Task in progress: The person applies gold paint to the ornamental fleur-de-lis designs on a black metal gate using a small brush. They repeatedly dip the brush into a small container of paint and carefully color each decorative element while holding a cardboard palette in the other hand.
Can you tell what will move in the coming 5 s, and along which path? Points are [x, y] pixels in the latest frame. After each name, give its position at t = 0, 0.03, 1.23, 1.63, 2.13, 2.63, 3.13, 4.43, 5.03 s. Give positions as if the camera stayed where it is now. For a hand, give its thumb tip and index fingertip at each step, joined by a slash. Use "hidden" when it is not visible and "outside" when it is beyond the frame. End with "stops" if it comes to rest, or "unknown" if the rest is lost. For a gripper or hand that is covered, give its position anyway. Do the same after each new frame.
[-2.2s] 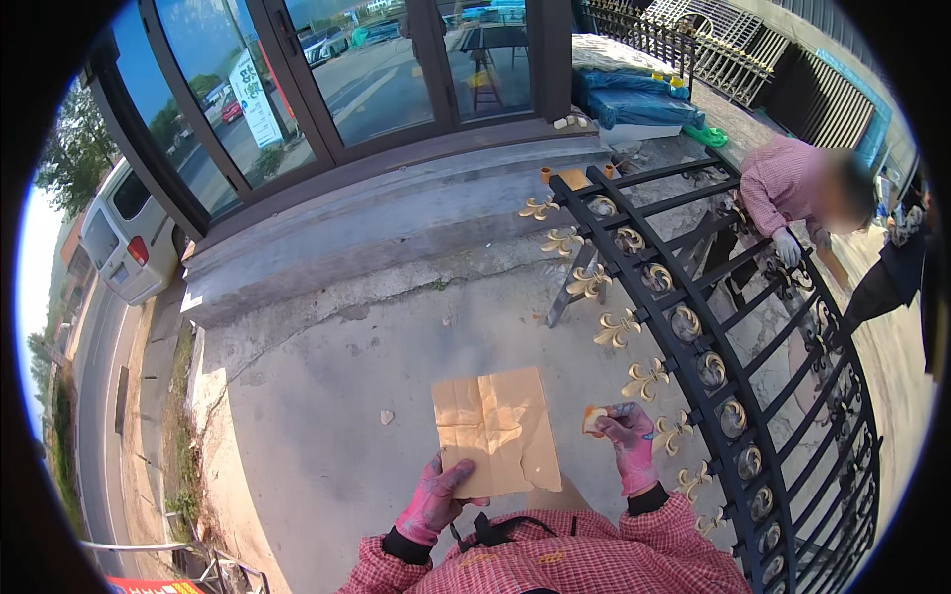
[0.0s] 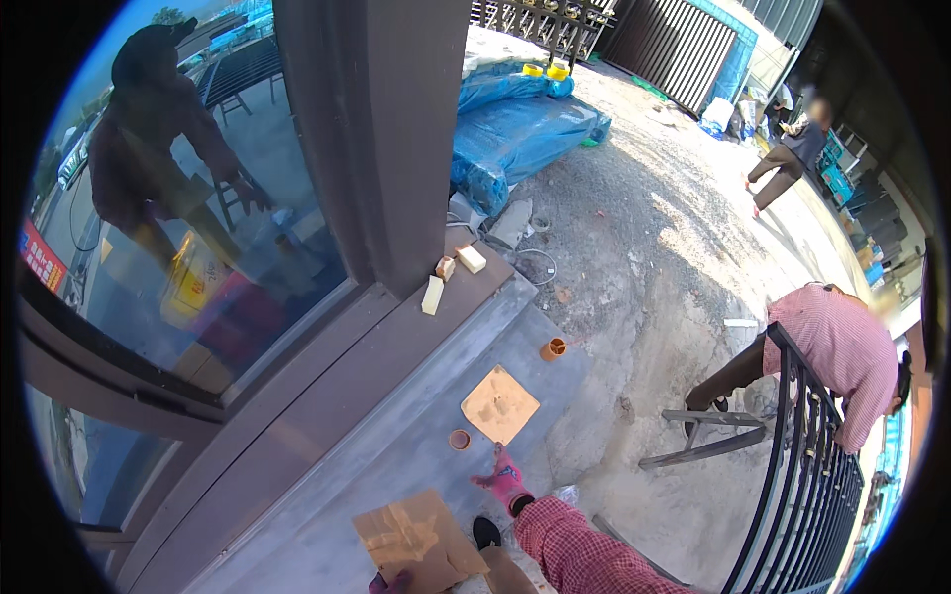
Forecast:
paint-stained cardboard palette: [418, 544] [419, 540] [406, 528] [412, 515] [584, 264] [712, 34] [745, 85] outside outside
small cup of gold paint: [459, 440] [459, 440] [459, 440] [459, 440] [579, 488] [674, 499] [704, 536] hidden hidden
left hand: [406, 572]/[405, 560] [405, 569]/[405, 557] [394, 555]/[397, 547] [401, 541]/[405, 534] [557, 292]/[534, 278] [690, 11]/[668, 25] [734, 65]/[673, 71] outside outside
right hand: [472, 479]/[500, 444] [471, 477]/[499, 443] [453, 462]/[476, 435] [451, 452]/[465, 433] [560, 496]/[579, 478] [644, 504]/[665, 485] [671, 538]/[697, 514] unknown

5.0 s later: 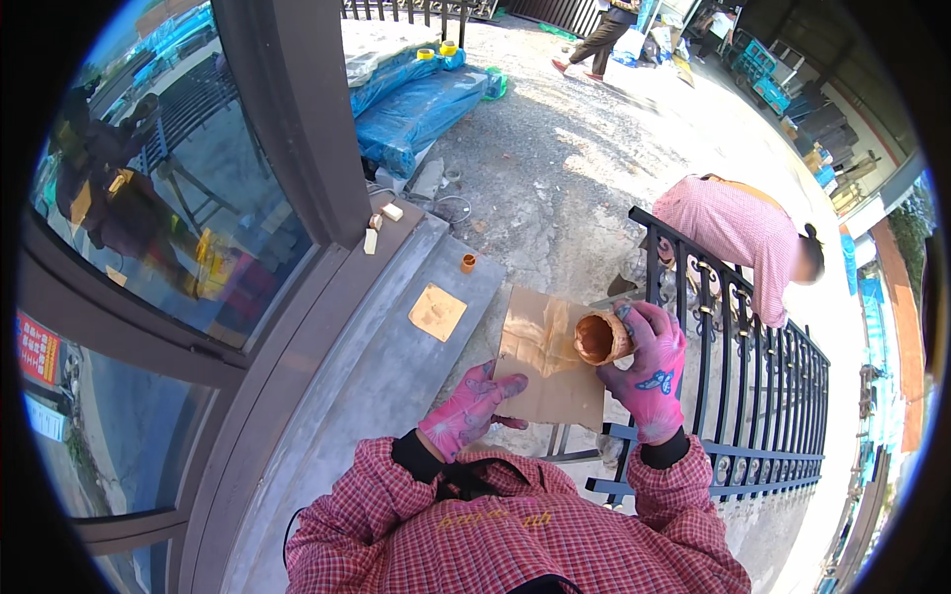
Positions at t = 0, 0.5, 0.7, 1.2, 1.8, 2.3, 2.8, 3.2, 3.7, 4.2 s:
paint-stained cardboard palette: [551, 358] [543, 355] [537, 356] [511, 353] [463, 332] [362, 322] [363, 352] [365, 368] [402, 338] [519, 433]
small cup of gold paint: [600, 337] [587, 335] [581, 333] [572, 329] [550, 303] [490, 292] [409, 330] stops
left hand: [523, 379]/[527, 365] [514, 377]/[519, 367] [507, 377]/[513, 365] [483, 372]/[486, 359] [428, 352]/[435, 345] [347, 339]/[347, 337] [356, 360]/[356, 359] [358, 375]/[356, 375] [383, 358]/[387, 354] [494, 451]/[494, 435]
right hand: [608, 357]/[621, 308] [598, 352]/[610, 304] [593, 351]/[605, 303] [574, 356]/[590, 306] [549, 332]/[567, 290] [481, 314]/[495, 292] [409, 348]/[413, 329] [403, 349]/[411, 329] [434, 376]/[435, 366] [514, 466]/[510, 450]

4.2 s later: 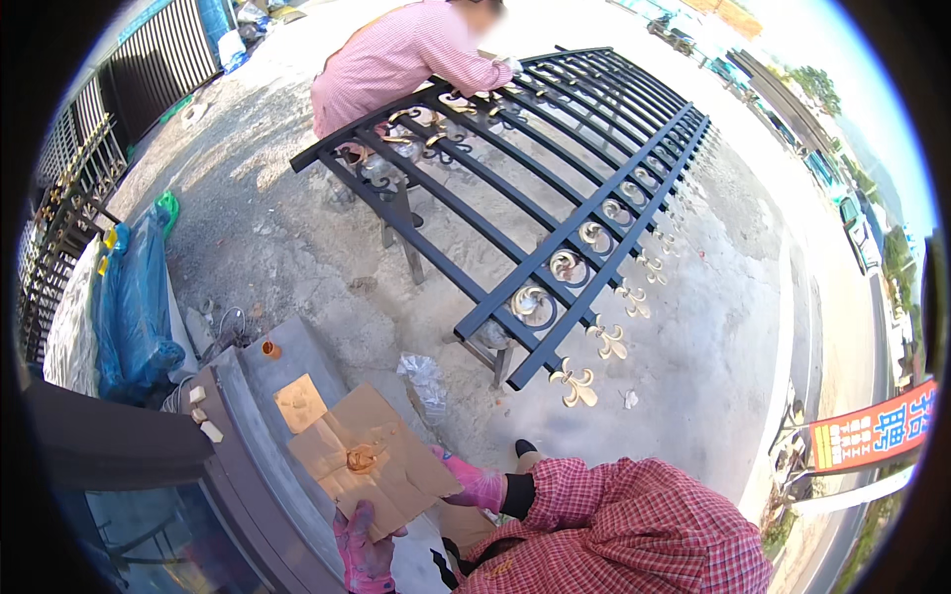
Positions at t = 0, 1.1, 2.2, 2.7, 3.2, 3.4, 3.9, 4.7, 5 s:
paint-stained cardboard palette: [370, 462] [749, 297] [765, 213] [757, 184] [756, 176] [755, 175] [749, 172] [723, 167] [712, 161]
small paint-stained sponge: hidden [779, 311] [793, 211] [782, 185] [766, 168] [760, 169] [752, 163] [742, 150] [725, 164]
left hand: [366, 504]/[362, 483] [748, 303]/[735, 300] [766, 212]/[757, 216] [758, 183]/[750, 187] [759, 179]/[752, 182] [759, 179]/[752, 182] [753, 176]/[746, 179] [730, 172]/[721, 174] [722, 167]/[713, 168]
right hand: [417, 475]/[402, 464] [782, 319]/[774, 312] [798, 214]/[790, 208] [785, 188]/[784, 180] [769, 173]/[768, 165] [764, 171]/[762, 166] [756, 166]/[754, 162] [745, 153]/[743, 147] [728, 167]/[725, 162]

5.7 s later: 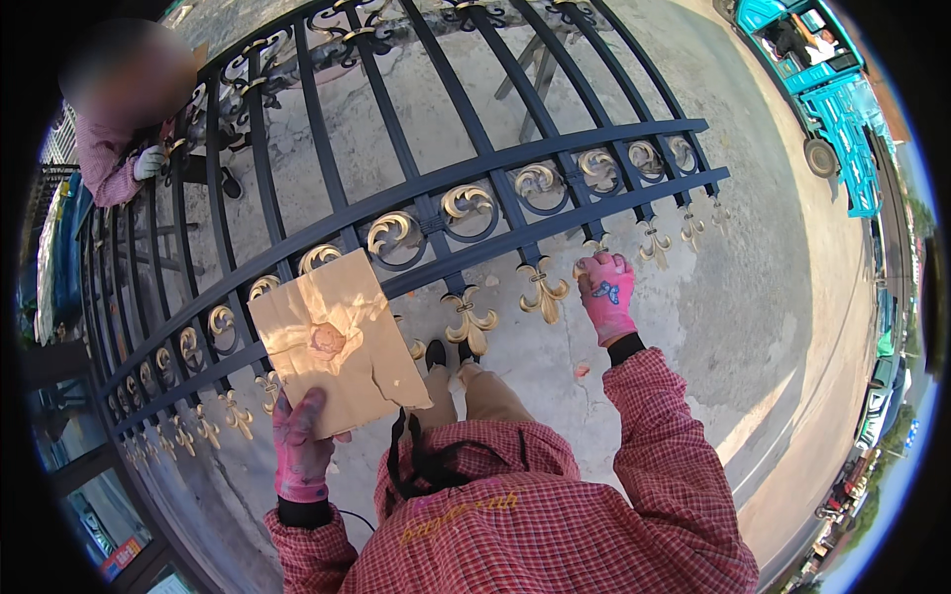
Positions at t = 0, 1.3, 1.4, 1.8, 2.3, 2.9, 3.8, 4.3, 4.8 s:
paint-stained cardboard palette: [337, 345] [331, 338] [329, 336] [329, 330] [335, 324] [340, 320] [393, 318] [568, 311] [572, 298]
small paint-stained sponge: [581, 270] [549, 293] [532, 304] [557, 267] [539, 271] [533, 272] [576, 320] [624, 290] [665, 267]
left hand: [312, 391]/[312, 364] [299, 382]/[306, 362] [299, 381]/[305, 361] [298, 374]/[306, 353] [303, 369]/[309, 347] [307, 362]/[315, 338] [358, 357]/[365, 338] [537, 342]/[530, 323] [544, 331]/[537, 311]
right hand: [579, 283]/[576, 272] [543, 306]/[539, 298] [545, 308]/[541, 300] [556, 279]/[559, 267] [546, 278]/[548, 267] [537, 282]/[542, 273] [579, 328]/[584, 317] [633, 306]/[635, 280] [665, 284]/[668, 264]

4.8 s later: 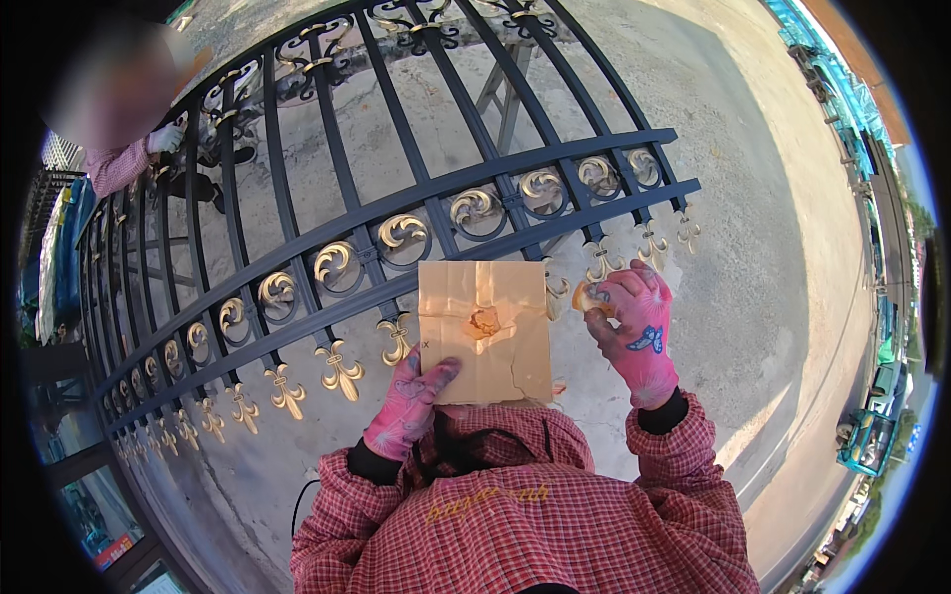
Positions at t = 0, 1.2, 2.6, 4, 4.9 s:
paint-stained cardboard palette: [484, 331] [417, 310] [405, 320] [400, 323] [408, 327]
small paint-stained sponge: [588, 300] [571, 288] [553, 266] [534, 281] [533, 302]
left hand: [449, 365]/[451, 343] [389, 347]/[391, 332] [376, 358]/[378, 340] stops
right hand: [590, 317]/[591, 296] [581, 297]/[577, 286] [558, 274]/[560, 263] [535, 288]/[540, 280] [543, 307]/[540, 305]

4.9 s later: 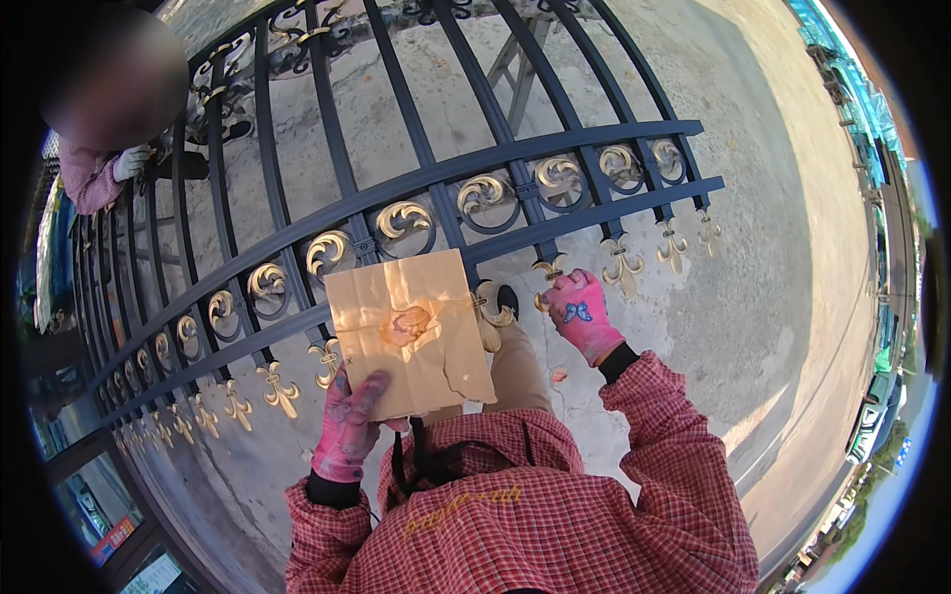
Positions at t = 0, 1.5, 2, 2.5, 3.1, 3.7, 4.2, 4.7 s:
paint-stained cardboard palette: [409, 334] [571, 314] [541, 286] [506, 288] [508, 277] stops
small paint-stained sponge: [544, 300] [635, 295] [616, 305] [627, 267] [614, 260] [620, 253] stops
left hand: [376, 377]/[375, 351] [541, 343]/[534, 315] [529, 323]/[512, 304] [485, 324]/[474, 307] [483, 317]/[469, 299] stops
right hand: [554, 306]/[551, 304] [643, 313]/[646, 291] [618, 313]/[620, 306] [639, 270]/[635, 263] [617, 271]/[615, 264] [625, 260]/[626, 250] [629, 253]/[631, 244] [619, 260]/[625, 254]

